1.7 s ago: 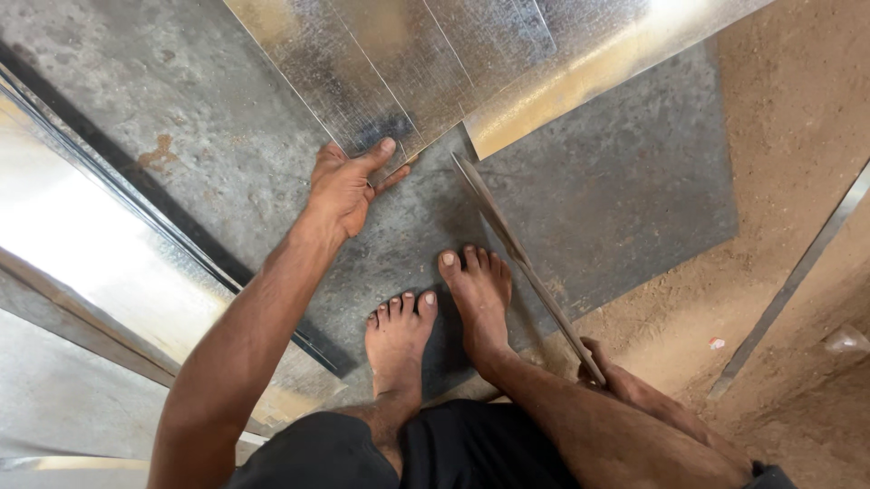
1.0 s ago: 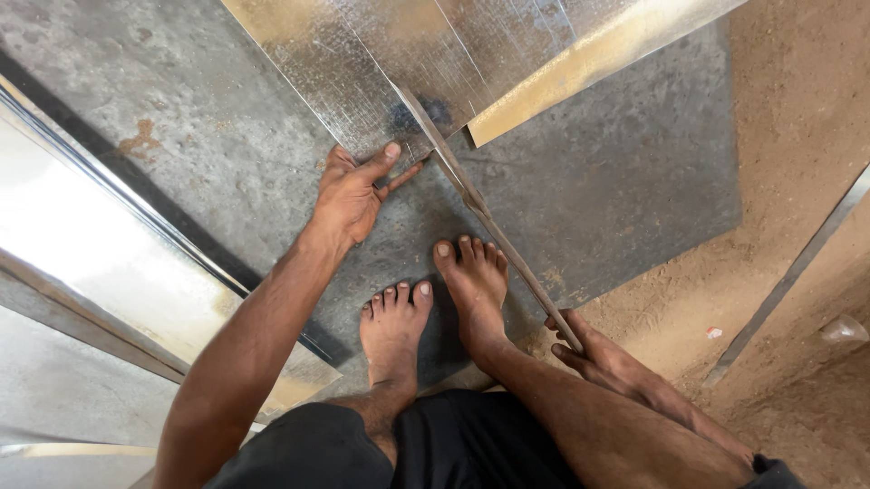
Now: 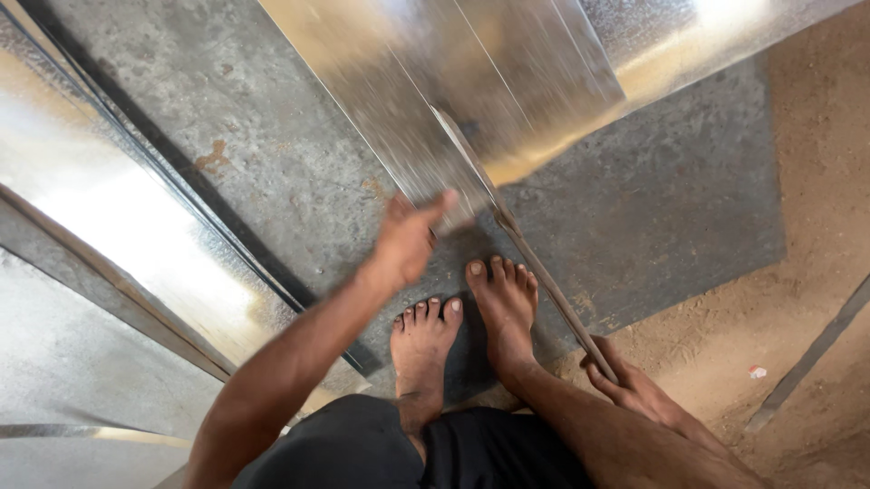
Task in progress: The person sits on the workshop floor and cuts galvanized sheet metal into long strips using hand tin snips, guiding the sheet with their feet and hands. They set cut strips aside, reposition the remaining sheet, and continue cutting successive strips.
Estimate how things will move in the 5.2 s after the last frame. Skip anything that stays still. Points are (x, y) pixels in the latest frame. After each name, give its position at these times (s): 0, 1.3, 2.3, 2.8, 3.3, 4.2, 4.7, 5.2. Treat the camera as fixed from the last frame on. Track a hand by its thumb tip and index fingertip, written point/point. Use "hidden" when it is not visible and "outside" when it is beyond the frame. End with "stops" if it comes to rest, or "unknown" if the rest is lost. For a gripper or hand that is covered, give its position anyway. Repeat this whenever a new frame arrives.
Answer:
long rusty tin snips: (518, 239) (491, 203) (452, 149) (408, 87) (383, 46) (349, 3) (391, 108) (415, 200)
scribed galvanized metal panel: (455, 82) (482, 103) (468, 65) (455, 28) (454, 21) (445, 2) (462, 63) (418, 52)
wide galvanized metal strip: hidden (409, 173) (371, 156) (325, 153) (343, 169) (337, 218) (135, 306) (121, 246)
left hand: (449, 197)/(443, 183) (466, 236)/(468, 224) (467, 242)/(470, 237) (462, 249)/(467, 259) (476, 257)/(475, 261) (475, 273)/(481, 268) (269, 312)/(248, 290) (452, 309)/(444, 300)
right hand: (589, 365)/(586, 353) (574, 337)/(571, 315) (554, 309)/(551, 292) (510, 263)/(507, 228) (502, 231)/(506, 187) (455, 174)/(461, 156) (482, 271)/(507, 253) (552, 216)/(614, 154)

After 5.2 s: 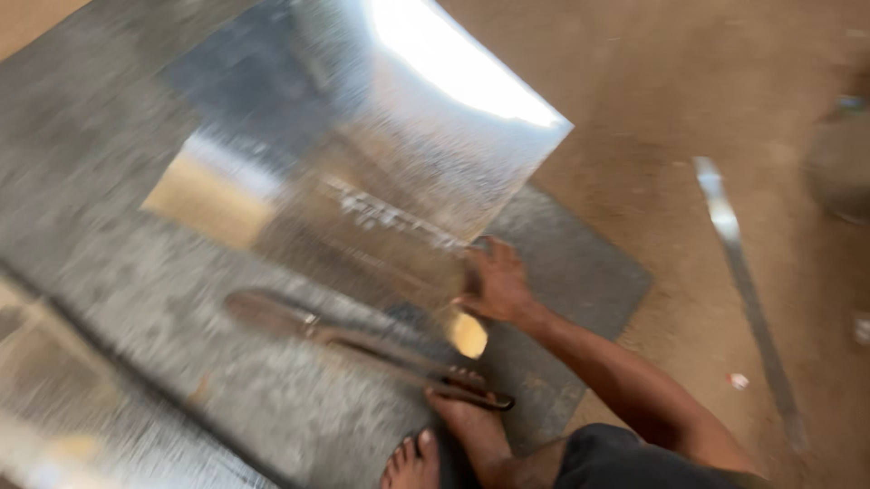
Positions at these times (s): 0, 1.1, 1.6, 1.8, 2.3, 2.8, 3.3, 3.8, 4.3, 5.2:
long rusty tin snips: (364, 345) (322, 345) (450, 346) (505, 363) (470, 341) (469, 340) (474, 332) (471, 329) (466, 325) (439, 321)
scribed galvanized metal panel: (319, 244) (272, 257) (248, 220) (293, 245) (313, 250) (325, 259) (324, 252) (331, 255) (326, 256) (327, 265)
left hand: (430, 426)/(421, 422) (361, 355)/(360, 328) (338, 306)/(335, 292) (359, 305)/(354, 304) (362, 306)/(353, 302) (367, 307)/(363, 301) (365, 303)/(359, 302) (391, 316)/(375, 325) (401, 320)/(396, 326) (373, 319)/(371, 321)
right hand: (458, 306)/(470, 250) (432, 390)/(442, 360) (517, 426)/(527, 400) (441, 420)/(443, 384) (563, 413)/(550, 380) (557, 406)/(547, 376) (564, 390)/(577, 395) (562, 385)/(562, 379) (550, 376)/(570, 384) (537, 387)/(550, 388)

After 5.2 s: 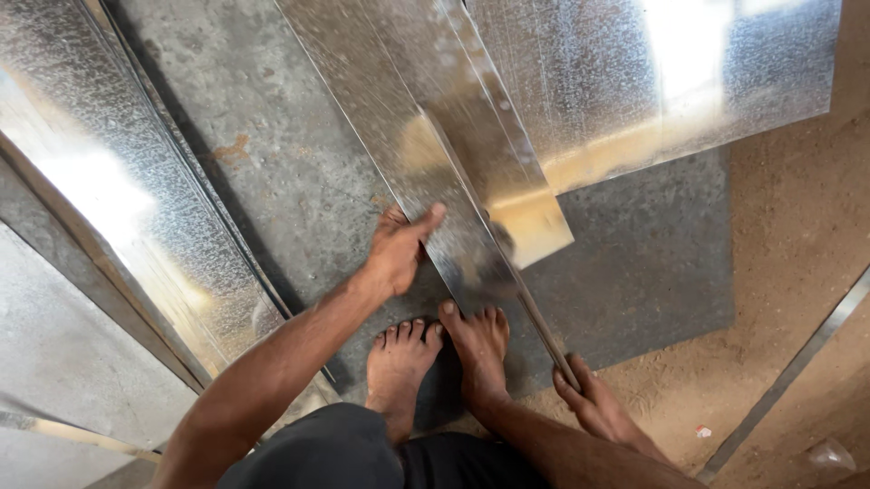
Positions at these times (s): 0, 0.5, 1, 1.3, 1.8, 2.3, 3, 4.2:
long rusty tin snips: (493, 242) (483, 228) (460, 186) (459, 179) (430, 122) (437, 142) (489, 235) (459, 179)
scribed galvanized metal panel: (432, 122) (429, 125) (426, 112) (425, 114) (422, 98) (445, 142) (498, 173) (510, 193)
wide galvanized metal strip: (405, 156) (403, 161) (398, 160) (398, 161) (399, 159) (385, 226) (444, 244) (435, 226)
left hand: (444, 217)/(440, 216) (451, 242)/(453, 235) (459, 262)/(459, 261) (454, 255)/(457, 253) (466, 272)/(471, 268) (360, 257)/(369, 279) (418, 208)/(432, 209) (433, 221)/(430, 212)
right hand: (552, 373)/(559, 375) (537, 367)/(552, 370) (524, 338)/(526, 308) (523, 332)/(523, 324) (502, 293)/(506, 258) (490, 285)/(505, 268) (546, 350)/(558, 359) (513, 286)/(531, 296)

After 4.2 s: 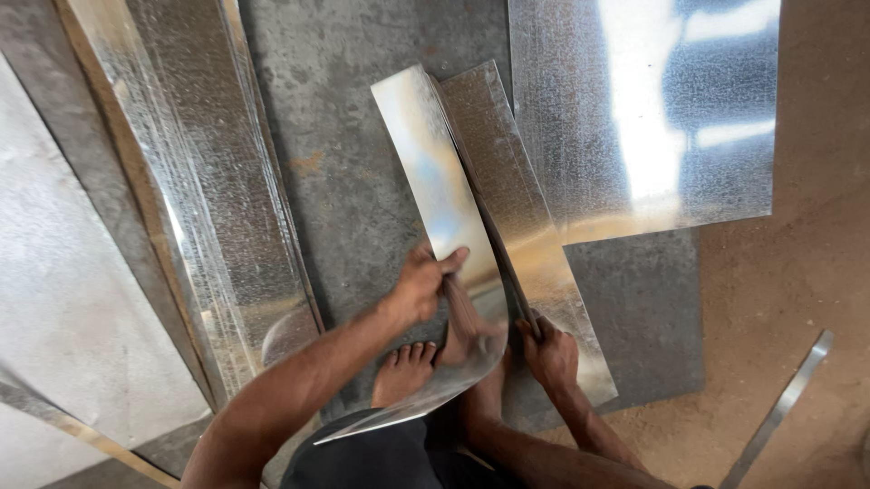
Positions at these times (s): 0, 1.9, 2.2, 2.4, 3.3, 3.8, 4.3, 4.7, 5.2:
long rusty tin snips: (487, 217) (473, 236) (473, 236) (473, 236) (481, 251) (506, 315) (497, 309) stops
scribed galvanized metal panel: (533, 231) (523, 238) (634, 139) (486, 118) (466, 98) (477, 139) (480, 154) (479, 149) (477, 147)
wide galvanized metal strip: (465, 251) (233, 164) stops
left hand: (465, 246)/(461, 239) (503, 151)/(558, 140) (475, 132)/(476, 125) (423, 174)/(417, 175) (469, 156)/(459, 152) (467, 200)/(463, 186) (468, 207)/(466, 192) stops
right hand: (519, 321)/(533, 333) (559, 334)/(581, 317) (738, 363)/(789, 368) (548, 333)/(566, 313) (530, 381)/(544, 362) (534, 441)/(530, 435) (543, 415)/(527, 431) (518, 440)/(530, 415) (516, 441)/(529, 414)

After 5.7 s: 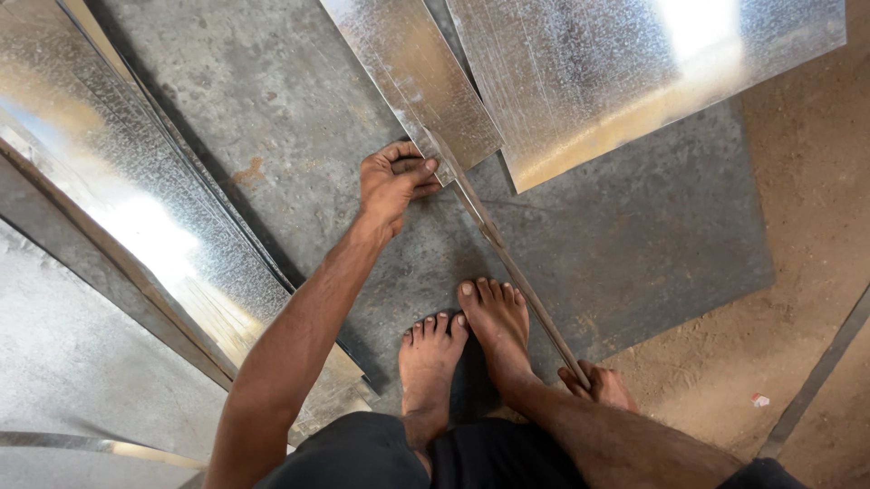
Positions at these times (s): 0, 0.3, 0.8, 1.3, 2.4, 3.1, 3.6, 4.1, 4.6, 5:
long rusty tin snips: (503, 255) (505, 256) (509, 255) (511, 253) (478, 208) (461, 165) (428, 102) (409, 77) (394, 69) (373, 85)
scribed galvanized metal panel: (415, 75) (425, 97) (431, 109) (446, 127) (452, 126) (456, 102) (439, 69) (431, 84) (428, 83) (410, 156)
thin metal offcut strip: hidden hidden (437, 162) (443, 169) (444, 171) (448, 164) (445, 144) (452, 158) (434, 139) (362, 132)
left hand: (436, 158)/(429, 150) (460, 198)/(452, 190) (480, 228)/(473, 223) (452, 183)/(449, 184) (486, 238)/(485, 235) (492, 237)/(487, 241) (501, 240)/(499, 241) (511, 258)/(510, 257) (504, 261)/(494, 265) (420, 232)/(420, 235)
right hand: (564, 373)/(577, 383) (570, 376)/(568, 370) (572, 366)/(580, 375) (568, 362)/(584, 377) (549, 337)/(549, 335) (541, 294)/(546, 280) (516, 244)/(520, 233) (506, 226)/(506, 195) (487, 197)/(490, 187) (455, 199)/(482, 190)

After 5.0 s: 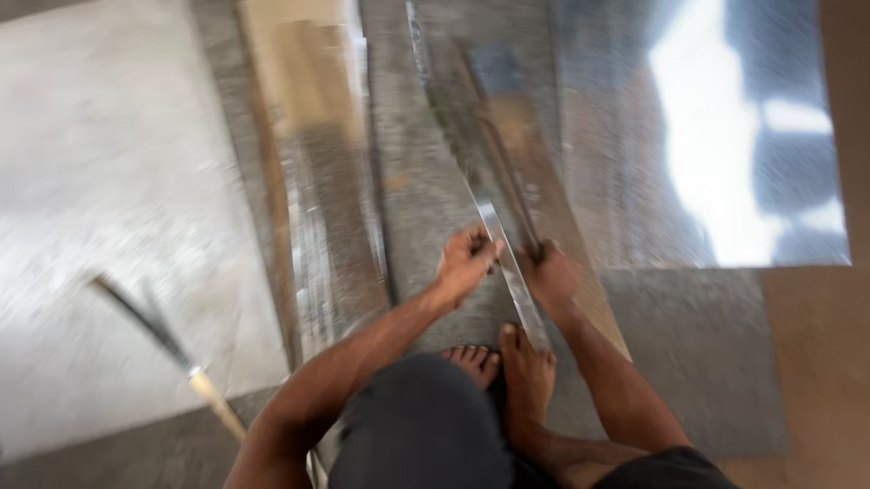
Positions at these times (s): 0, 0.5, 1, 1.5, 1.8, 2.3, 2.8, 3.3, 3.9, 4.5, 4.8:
long rusty tin snips: (498, 152) (490, 169) (490, 169) (490, 169) (490, 169) (490, 169) (490, 169) (490, 169) (550, 235) (591, 282) (575, 299)
scribed galvanized metal panel: (541, 190) (541, 190) (541, 190) (450, 134) (346, 173) (337, 154) stops
thin metal offcut strip: (472, 183) (248, 365) (286, 458) (222, 408) (222, 408) hidden hidden hidden hidden hidden hidden
large galvanized metal sheet: (700, 115) (700, 115) (700, 115) (700, 115) (700, 115) (687, 151) (712, 117) (631, 63) (633, 61) (615, 139) (618, 137)
left hand: (501, 241)/(498, 245) outside outside (406, 274)/(391, 244) (365, 280)/(354, 263) (366, 288)/(351, 263) (540, 189)/(549, 209) (493, 222)/(489, 218) (514, 179)/(520, 179) (541, 222)/(542, 215) (539, 222)/(541, 214)
right hand: (522, 247)/(543, 251) (516, 248)/(538, 249) (575, 244)/(590, 245) (475, 228)/(483, 224) (518, 267)/(528, 243) (686, 255)/(686, 261) (646, 258)/(642, 268) (565, 271)/(564, 269) (565, 321)/(581, 301) (562, 373)/(557, 358) (598, 456)/(590, 440)

